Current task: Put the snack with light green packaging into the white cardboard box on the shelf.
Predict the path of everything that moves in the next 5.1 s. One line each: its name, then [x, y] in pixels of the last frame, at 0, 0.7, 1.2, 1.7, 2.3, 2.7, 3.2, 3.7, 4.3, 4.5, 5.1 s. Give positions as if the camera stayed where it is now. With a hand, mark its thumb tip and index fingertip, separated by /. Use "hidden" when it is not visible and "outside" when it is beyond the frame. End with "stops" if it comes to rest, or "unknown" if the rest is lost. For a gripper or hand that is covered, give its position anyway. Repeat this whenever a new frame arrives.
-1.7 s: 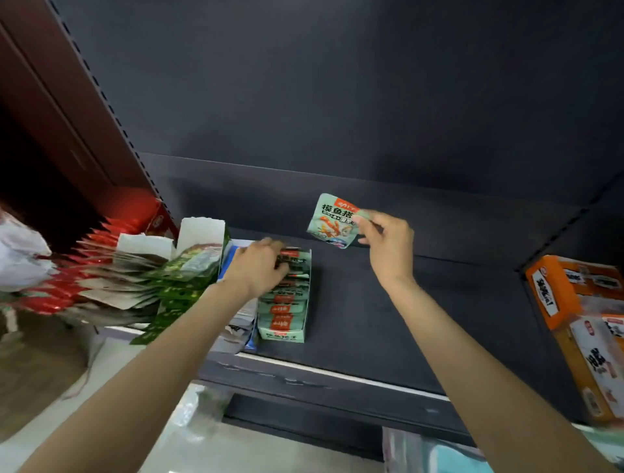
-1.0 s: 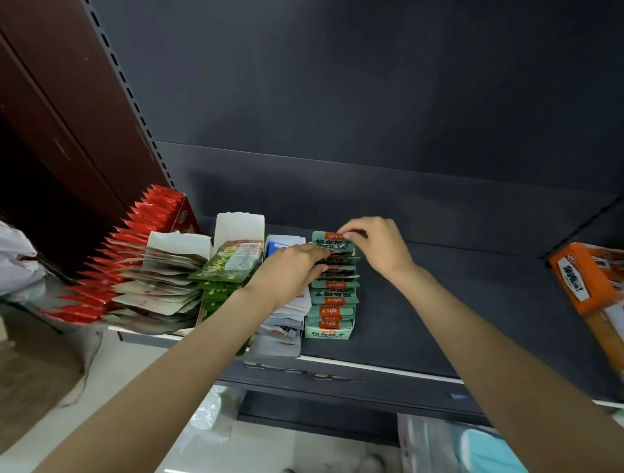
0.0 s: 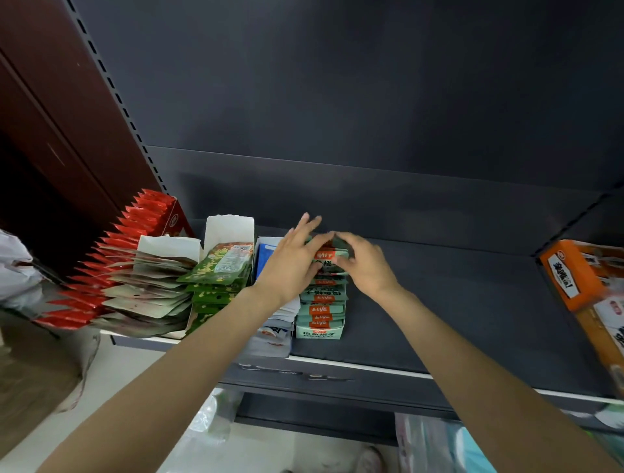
row of light green snack packets: [324, 288] [323, 282] [324, 281] [325, 274] [327, 282] [329, 278] [329, 275] [334, 277] [332, 272] [333, 267] [330, 278]
left hand: [320, 263]/[331, 231] [315, 260]/[319, 256] [318, 257]/[319, 250] [327, 310]/[327, 292] [308, 271]/[328, 257] [307, 279]/[330, 275] [318, 297]/[327, 273] [325, 301]/[329, 265] [321, 303]/[328, 266] [322, 302]/[329, 268] [310, 273]/[318, 269]
right hand: [334, 255]/[333, 229] [330, 296]/[343, 278] [336, 273]/[336, 271] [336, 277]/[329, 264] [340, 307]/[335, 305] [329, 312]/[326, 295] [340, 287]/[339, 284] [336, 311]/[339, 295] [332, 297]/[336, 298] [333, 285]/[333, 285] [331, 308]/[338, 302]

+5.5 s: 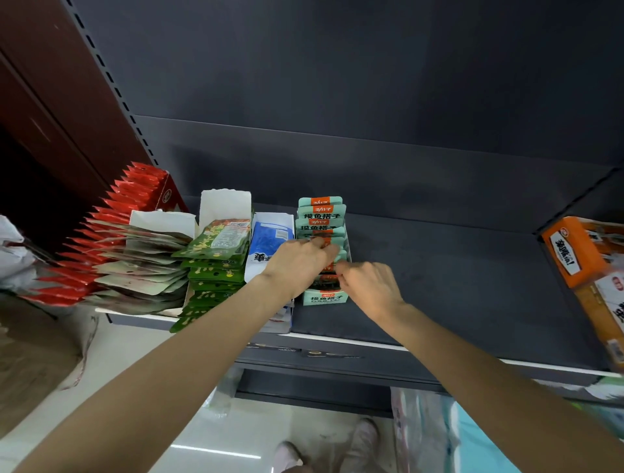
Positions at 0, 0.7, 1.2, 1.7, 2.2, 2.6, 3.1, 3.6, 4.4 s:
left hand: [309, 254]/[328, 245] [312, 267]/[320, 254] [311, 261]/[318, 258] [314, 254]/[320, 251] [315, 253]/[320, 250] [308, 259]/[317, 251] [309, 257]/[316, 251] [314, 261]/[323, 245] [313, 250]/[317, 244]
right hand: [356, 284]/[349, 280] [344, 294]/[333, 282] [327, 282]/[337, 281] [337, 273]/[336, 270] [348, 272]/[332, 266] [350, 289]/[342, 281] [332, 294]/[339, 283] [345, 273]/[332, 263] [326, 293]/[338, 248]

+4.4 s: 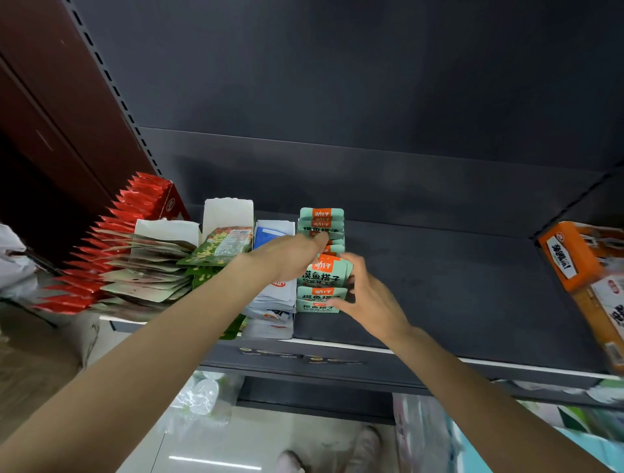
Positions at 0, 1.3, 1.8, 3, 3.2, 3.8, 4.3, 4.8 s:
left hand: [314, 257]/[318, 251] [306, 278]/[343, 239] [291, 283]/[324, 238] [315, 286]/[313, 219] [315, 291]/[304, 219] [321, 292]/[305, 217] [323, 298]/[311, 217] [320, 231]/[311, 213]
right hand: [327, 298]/[338, 255] [337, 286]/[346, 260] [339, 267]/[338, 250] [352, 250]/[348, 239] [346, 248]/[343, 229] [339, 238]/[333, 239] [356, 230]/[350, 220] [335, 248]/[344, 228]

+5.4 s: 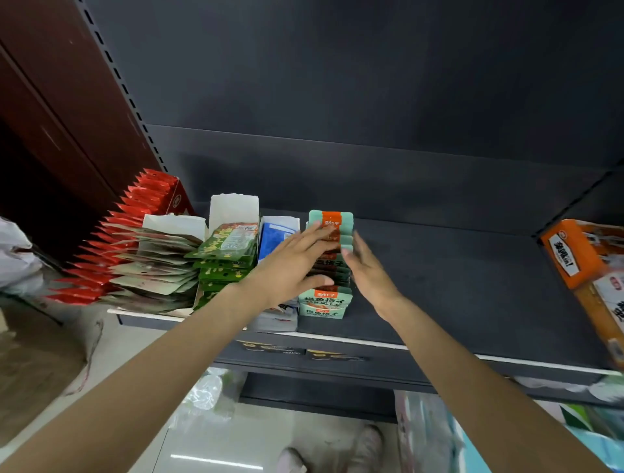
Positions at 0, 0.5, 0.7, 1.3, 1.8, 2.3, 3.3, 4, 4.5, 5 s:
row of light green snack packets: [331, 262] [342, 266] [348, 269] [347, 272] [354, 271] [358, 266] [358, 266] [355, 268] [356, 271] [353, 277]
left hand: [333, 274]/[337, 238] [320, 274]/[326, 267] [323, 278]/[328, 268] [313, 266]/[311, 256] [328, 301]/[330, 272] [347, 289]/[328, 287] [314, 266]/[328, 249] [311, 280]/[322, 276] [322, 297]/[327, 277] [328, 291]/[295, 237]
right hand: [341, 247]/[347, 229] [349, 284]/[344, 270] [346, 282]/[345, 277] [339, 283]/[340, 278] [346, 274]/[356, 285] [347, 270]/[349, 277] [350, 281]/[337, 281] [344, 271]/[351, 287] [341, 274]/[337, 278] [344, 292]/[354, 247]

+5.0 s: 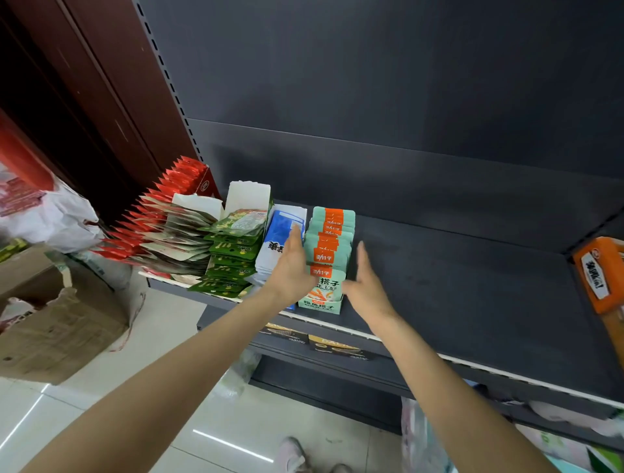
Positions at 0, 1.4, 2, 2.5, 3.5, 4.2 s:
row of light green snack packets: [327, 256] [249, 246] stops
stack of blue and white snack packets: [280, 240] [219, 249] [222, 245] [227, 229] [242, 228] [226, 232]
left hand: [320, 276]/[297, 224] [248, 244]/[262, 227] [263, 262]/[277, 242] [249, 217]/[265, 213] [273, 256]/[283, 253] [259, 224]/[273, 214]
right hand: [335, 279]/[351, 239] [269, 275]/[278, 238] [293, 213]/[285, 215] [285, 208]/[285, 209] [282, 223]/[285, 223] [280, 225]/[274, 206]

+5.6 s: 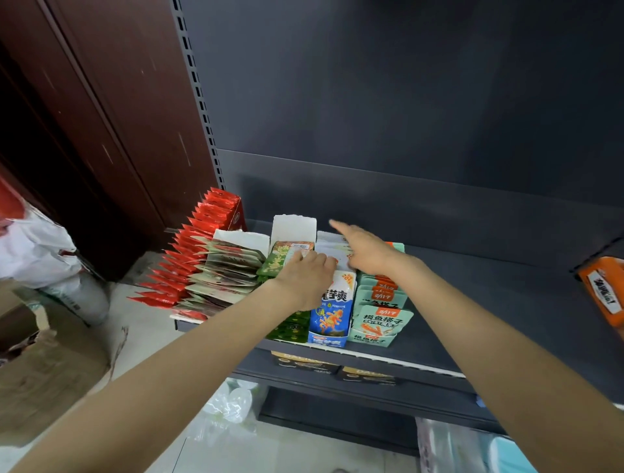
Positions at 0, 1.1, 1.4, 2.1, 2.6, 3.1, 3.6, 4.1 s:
left hand: [318, 283]/[331, 259] [328, 282]/[338, 271] [330, 284]/[335, 276] [323, 298]/[329, 294] [330, 281]/[333, 279] [330, 294]/[340, 294] [317, 274]/[328, 249] [342, 274]/[333, 233]
right hand: [353, 261]/[331, 223] [356, 269]/[356, 267] [350, 272]/[351, 276] [351, 282]/[346, 280] [344, 276]/[342, 276] [346, 285]/[345, 278] [348, 275]/[350, 268] [345, 236]/[335, 233]

